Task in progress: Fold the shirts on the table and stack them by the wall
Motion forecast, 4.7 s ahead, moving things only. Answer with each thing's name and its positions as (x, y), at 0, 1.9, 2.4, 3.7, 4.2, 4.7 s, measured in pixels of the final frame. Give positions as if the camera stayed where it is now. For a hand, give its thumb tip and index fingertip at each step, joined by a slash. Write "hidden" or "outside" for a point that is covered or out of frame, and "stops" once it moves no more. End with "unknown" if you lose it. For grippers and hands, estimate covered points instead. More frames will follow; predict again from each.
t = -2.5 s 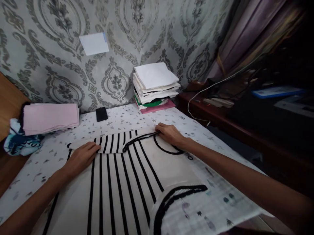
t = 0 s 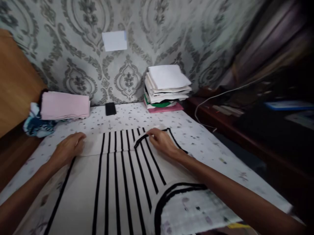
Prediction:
white tank top with black stripes: (123, 175) (127, 177) (127, 177) (126, 156) stops
left hand: (84, 140)/(86, 139) outside/(80, 234) outside/(77, 227) unknown
right hand: (153, 137)/(148, 135) (195, 198)/(184, 181) (160, 233)/(149, 229) (180, 159)/(181, 161) (150, 151)/(143, 145) (142, 147)/(136, 146)

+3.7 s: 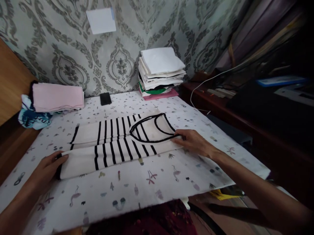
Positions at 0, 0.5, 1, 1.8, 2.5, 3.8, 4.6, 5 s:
right hand: (172, 138)/(173, 141) (143, 133)/(137, 129) (136, 132)/(130, 131) (131, 134)/(131, 136) (134, 134)/(132, 135) (181, 136)/(179, 132) (143, 124)/(142, 118) (117, 142)/(116, 131)

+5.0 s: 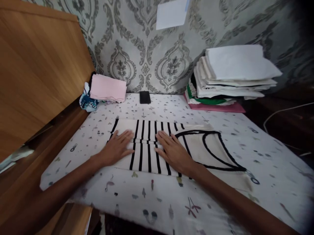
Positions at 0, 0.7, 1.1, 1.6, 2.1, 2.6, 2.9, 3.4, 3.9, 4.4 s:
white tank top with black stripes: (157, 145) (157, 145) (161, 145) (181, 150) stops
left hand: (133, 151)/(135, 135) (120, 119)/(120, 118) (123, 117)/(120, 116) (181, 121)/(175, 122) (181, 121)/(174, 123) (179, 122)/(177, 119) (174, 163)/(175, 143) (157, 144)/(157, 144) (158, 156)/(160, 155) (157, 156)/(159, 155)
right hand: (154, 149)/(154, 136) (109, 163)/(106, 159) (123, 150)/(121, 148) (192, 175)/(186, 164) (188, 163)/(182, 158) (191, 169)/(184, 158) (190, 171)/(184, 158) (192, 194)/(186, 182) (158, 193)/(155, 174) (144, 196)/(142, 174)

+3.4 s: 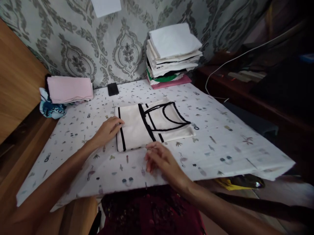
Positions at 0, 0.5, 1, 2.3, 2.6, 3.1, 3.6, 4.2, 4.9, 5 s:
white tank top with black stripes: (147, 124) (147, 124) (147, 124) (144, 123) (144, 122) (149, 124) (148, 126) (147, 129) (136, 123) (136, 124)
left hand: (121, 124)/(124, 125) (125, 134)/(128, 133) (126, 134)/(128, 133) (116, 153)/(115, 157) (108, 121)/(109, 124) (119, 105)/(117, 108) (120, 106)/(120, 106) (167, 100)/(171, 98) (119, 105)/(123, 105) (116, 109)/(121, 109)
right hand: (146, 149)/(147, 144) (122, 158)/(124, 148) (116, 166)/(116, 153) (123, 147)/(122, 148) (124, 127)/(122, 131) (130, 115)/(130, 108) (146, 116)/(143, 107) (192, 128)/(195, 130) (133, 137)/(127, 140) (131, 139)/(126, 143)

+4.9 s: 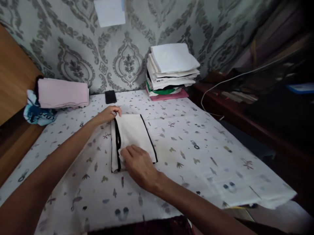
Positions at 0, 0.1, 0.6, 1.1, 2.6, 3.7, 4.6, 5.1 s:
white tank top with black stripes: (133, 138) (133, 139) (131, 140) (133, 146) (132, 142) (166, 132) (182, 106) (188, 34)
left hand: (116, 116)/(120, 116) (113, 120)/(118, 120) (113, 118)/(119, 120) (131, 136)/(126, 119) (123, 119)/(122, 118) (148, 114)/(145, 115) (158, 89)/(153, 92) unknown
right hand: (130, 156)/(123, 159) (127, 158)/(122, 162) (123, 159)/(117, 164) (127, 126)/(125, 122) (117, 164)/(117, 158) (189, 125)/(191, 126) (206, 99)/(200, 100) (212, 25)/(208, 23)

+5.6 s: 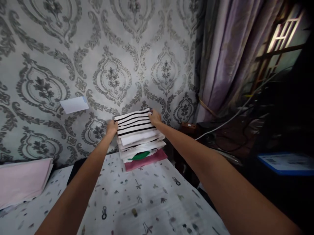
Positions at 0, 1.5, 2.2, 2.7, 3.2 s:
pink printed shirt: (24, 181) (19, 178) outside outside outside
left hand: (118, 121)/(117, 121) outside unknown
right hand: (150, 113)/(150, 110) (117, 175)/(116, 170) outside unknown

